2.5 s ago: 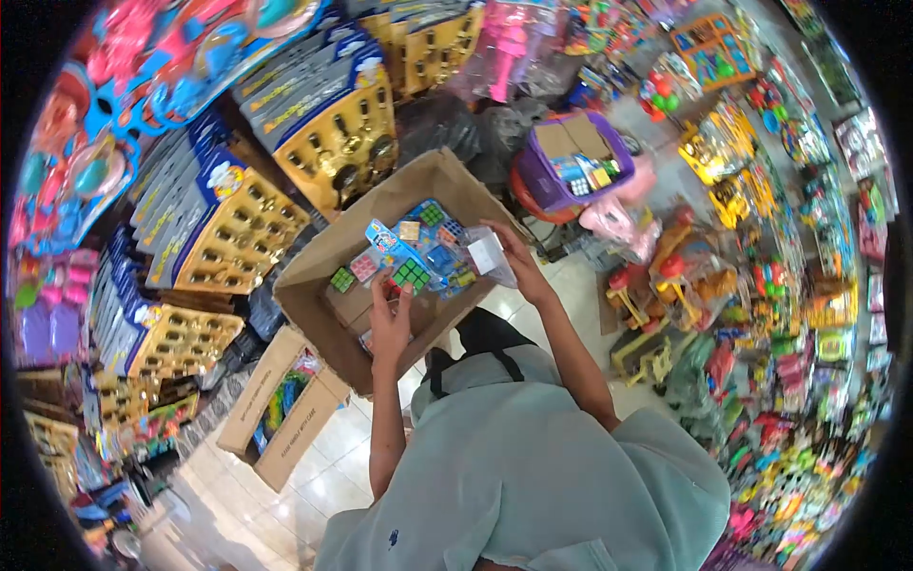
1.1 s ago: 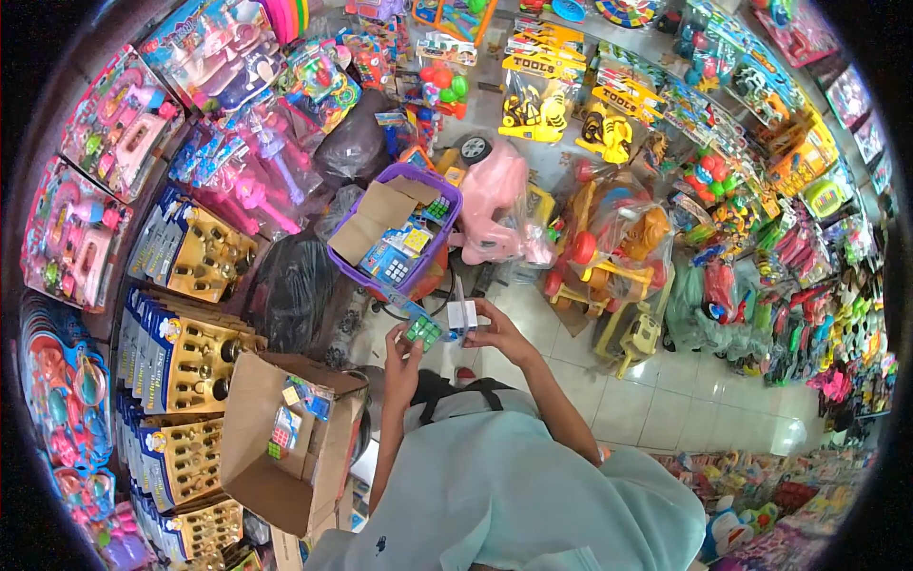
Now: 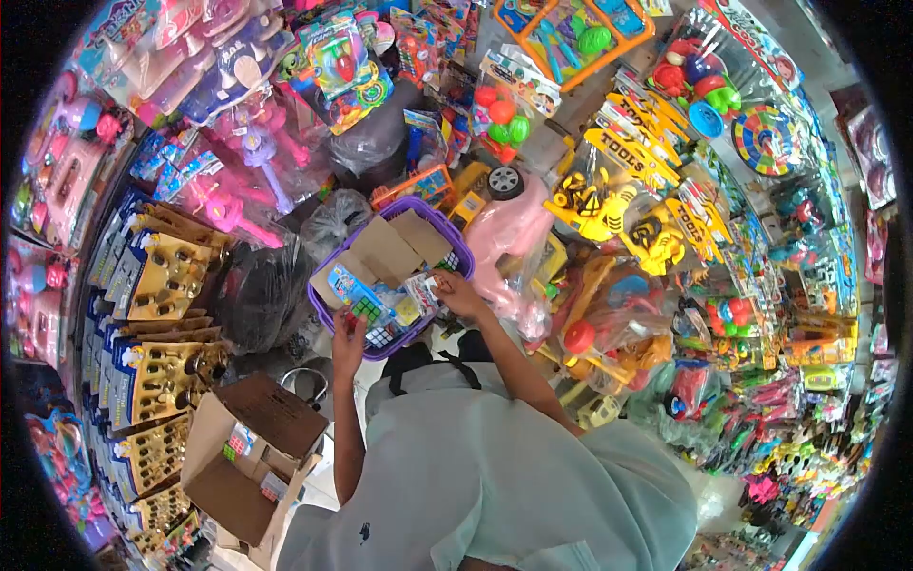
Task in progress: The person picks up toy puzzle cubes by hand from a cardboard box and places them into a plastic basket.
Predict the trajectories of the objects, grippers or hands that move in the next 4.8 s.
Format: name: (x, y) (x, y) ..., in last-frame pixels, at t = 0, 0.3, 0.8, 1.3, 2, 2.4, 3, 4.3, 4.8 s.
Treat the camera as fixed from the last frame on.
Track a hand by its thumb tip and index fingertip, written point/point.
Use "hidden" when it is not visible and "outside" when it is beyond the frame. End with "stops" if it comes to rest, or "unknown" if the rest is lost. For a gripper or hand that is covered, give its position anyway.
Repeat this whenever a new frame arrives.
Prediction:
puzzle cube in clear bag with white label: (424, 291) (428, 284) (425, 283) (431, 278) stops
left hand: (362, 317)/(349, 305) (364, 317)/(350, 312) (365, 308)/(347, 310) (358, 304)/(339, 305) (340, 332)/(326, 326) (377, 380)/(372, 377) (464, 454)/(461, 453) (449, 522)/(447, 516) (422, 523)/(423, 519)
right hand: (431, 291)/(432, 272) (434, 281)/(438, 258) (434, 287)/(442, 259) (436, 287)/(439, 270) (441, 294)/(441, 290) (456, 294)/(467, 265) (495, 367)/(494, 366) (400, 451)/(399, 450) (363, 503)/(364, 488)

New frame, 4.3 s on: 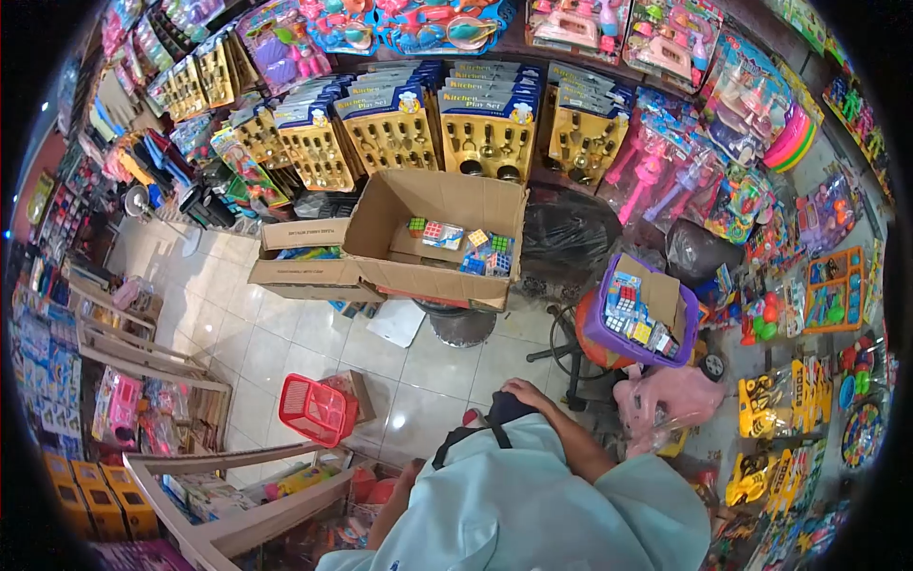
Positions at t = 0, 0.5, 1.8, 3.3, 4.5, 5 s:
white-edged puzzle cube in clear bag: hidden (397, 264) (404, 283) (419, 252) (446, 254) (550, 354)
black-edged puzzle cube on blue card: (482, 263) (482, 263) (464, 278) (446, 225) (517, 348) (594, 411)
left hand: (428, 463)/(428, 460) (414, 436)/(415, 437) (392, 289)/(399, 266) (413, 244)/(409, 255) (431, 237)/(444, 237) (555, 336)/(559, 340)
right hand: (505, 386)/(502, 386) (450, 363)/(457, 362) (469, 284)/(467, 264) (457, 230)/(459, 235) (519, 355)/(527, 346) (598, 418)/(597, 411)

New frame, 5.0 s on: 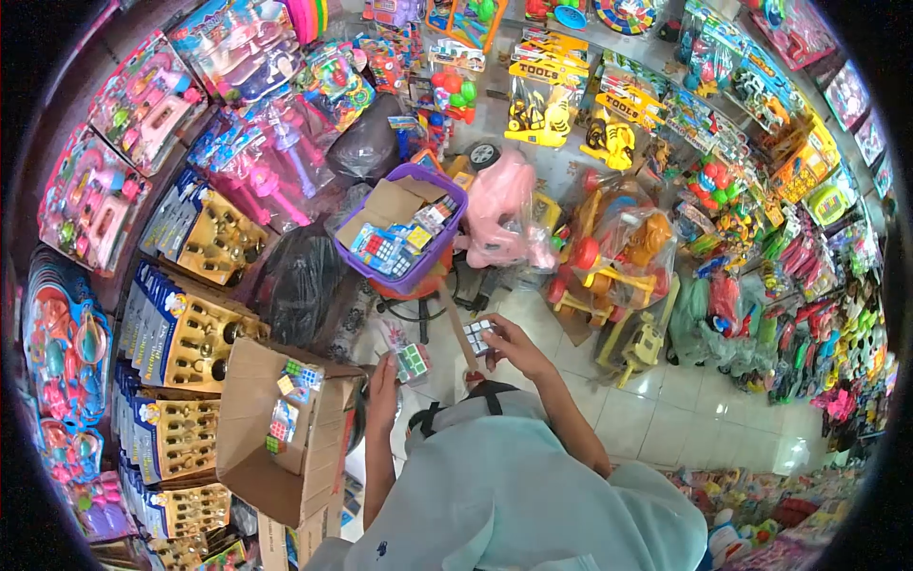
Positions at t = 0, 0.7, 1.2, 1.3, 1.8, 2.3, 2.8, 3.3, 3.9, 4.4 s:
white-edged puzzle cube in clear bag: (408, 360) (409, 298) (382, 228) (380, 221) (397, 217) stops
black-edged puzzle cube on blue card: (476, 334) (459, 266) (435, 185) (436, 178) (434, 190) (434, 192) (439, 200) stops
left hand: (387, 360)/(394, 351) (392, 285)/(392, 284) (374, 220)/(366, 222) (375, 213)/(366, 217) (394, 222)/(383, 210) (384, 226)/(378, 211) (465, 328)/(460, 334) (570, 356)/(575, 358) (546, 402)/(549, 399) (528, 434)/(531, 429)
right hand: (485, 333)/(479, 327) (466, 268)/(469, 258) (446, 194)/(445, 180) (445, 190)/(444, 176) (450, 202)/(445, 184) (445, 208)/(443, 188) (494, 242)/(488, 232) (513, 259)/(516, 258) (468, 336)/(468, 331) (446, 406)/(438, 397)

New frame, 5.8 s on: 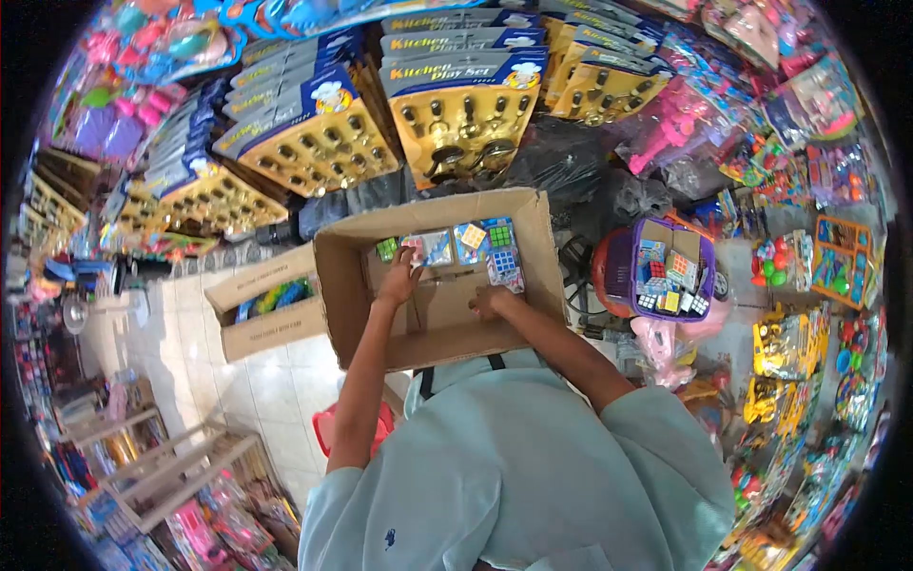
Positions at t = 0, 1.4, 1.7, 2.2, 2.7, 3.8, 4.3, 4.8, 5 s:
white-edged puzzle cube in header pack: (424, 250) (429, 274) (456, 290) (604, 323) (649, 327) (662, 259) (666, 257) (659, 262) (659, 297)
wrapped puzzle cube with pink face: (492, 300) (512, 307) (531, 304) (661, 355) (667, 377) (695, 298) (688, 295) (689, 294) (695, 301)
left hand: (422, 269)/(418, 251) (430, 294)/(424, 265) (462, 312)/(452, 281) (606, 330)/(610, 303) (652, 332)/(654, 310) (660, 249)/(662, 237) (667, 257)/(664, 237) (656, 267)/(655, 242) (658, 281)/(646, 253)
right hand: (482, 319)/(474, 306) (504, 325)/(530, 306) (523, 325)/(548, 304) (657, 374)/(672, 360) (676, 387)/(686, 372) (687, 307)/(712, 287) (681, 300)/(704, 280) (682, 304)/(704, 282) (690, 311)/(709, 287)

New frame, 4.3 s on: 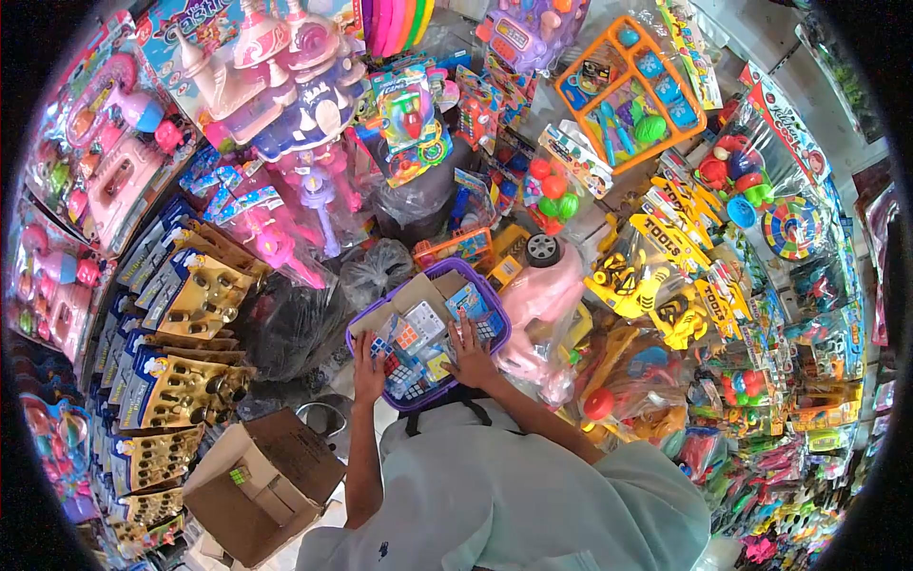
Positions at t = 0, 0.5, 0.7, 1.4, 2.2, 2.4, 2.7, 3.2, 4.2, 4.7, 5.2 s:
white-edged puzzle cube in header pack: (382, 353) (389, 355) (414, 387) stops
puzzle cube with green and orange faces: (238, 475) (238, 475) (238, 475) (238, 475) (238, 475) (238, 475) (238, 475) (238, 475) (238, 475) (242, 472) (251, 495)
bagged puzzle cube with blue face: (298, 459) (298, 459) (298, 459) (298, 459) (298, 459) (298, 459) (298, 459) (298, 459) (301, 468) (307, 473) (256, 529)
left hand: (382, 352)/(369, 333) (393, 360)/(373, 338) (401, 373)/(366, 363) (483, 498)/(475, 499) (493, 526)/(492, 524) (484, 541)/(483, 538) (466, 561)/(464, 557) (449, 561)/(451, 557) (238, 503)/(234, 494) (247, 483)/(232, 467) (250, 505)/(246, 489)
right hand: (443, 366)/(452, 323) (449, 367)/(455, 325) (462, 367)/(462, 327) (525, 407)/(514, 390) (480, 414)/(481, 405) (448, 455)/(446, 449) (410, 504)/(410, 495) (404, 528)/(402, 518) (284, 461)/(284, 442) (315, 470)/(302, 451) (264, 532)/(266, 513)

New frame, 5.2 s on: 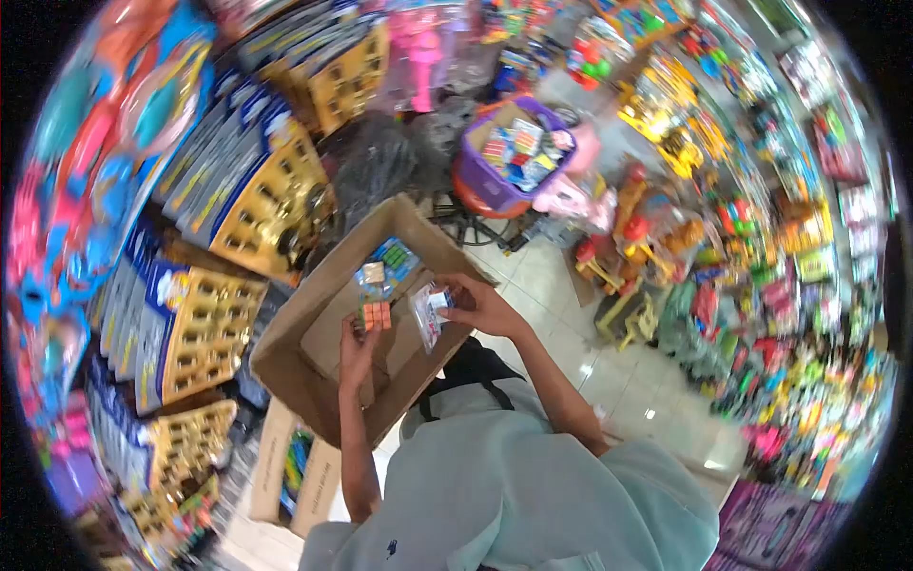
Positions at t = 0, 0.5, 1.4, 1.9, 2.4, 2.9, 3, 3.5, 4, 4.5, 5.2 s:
puzzle cube with green and orange faces: (377, 315) (465, 283) (565, 206) (527, 137) (503, 145) (503, 142) (506, 139) (504, 141) (516, 133) (559, 102) (532, 112)
bagged puzzle cube with blue face: (434, 308) (550, 277) (621, 235) (604, 144) (556, 103) (539, 103) (539, 104) (528, 118) (544, 105) stops
left hand: (378, 328)/(363, 316) (469, 296)/(456, 274) (570, 213)/(555, 210) (532, 139)/(515, 143) (510, 150)/(498, 154) (510, 145)/(498, 152) (512, 142)/(501, 147) (510, 145)/(497, 147) (523, 138)/(503, 138) (544, 124)/(530, 113) (512, 159)/(499, 154)
right hand: (444, 311)/(441, 284) (559, 277)/(544, 266) (621, 242)/(617, 225) (607, 151)/(604, 138) (557, 110)/(551, 95) (537, 116)/(536, 100) (538, 118)/(536, 100) (531, 121)/(522, 115) (560, 120)/(556, 110) (562, 113)/(561, 96) (537, 127)/(530, 109)

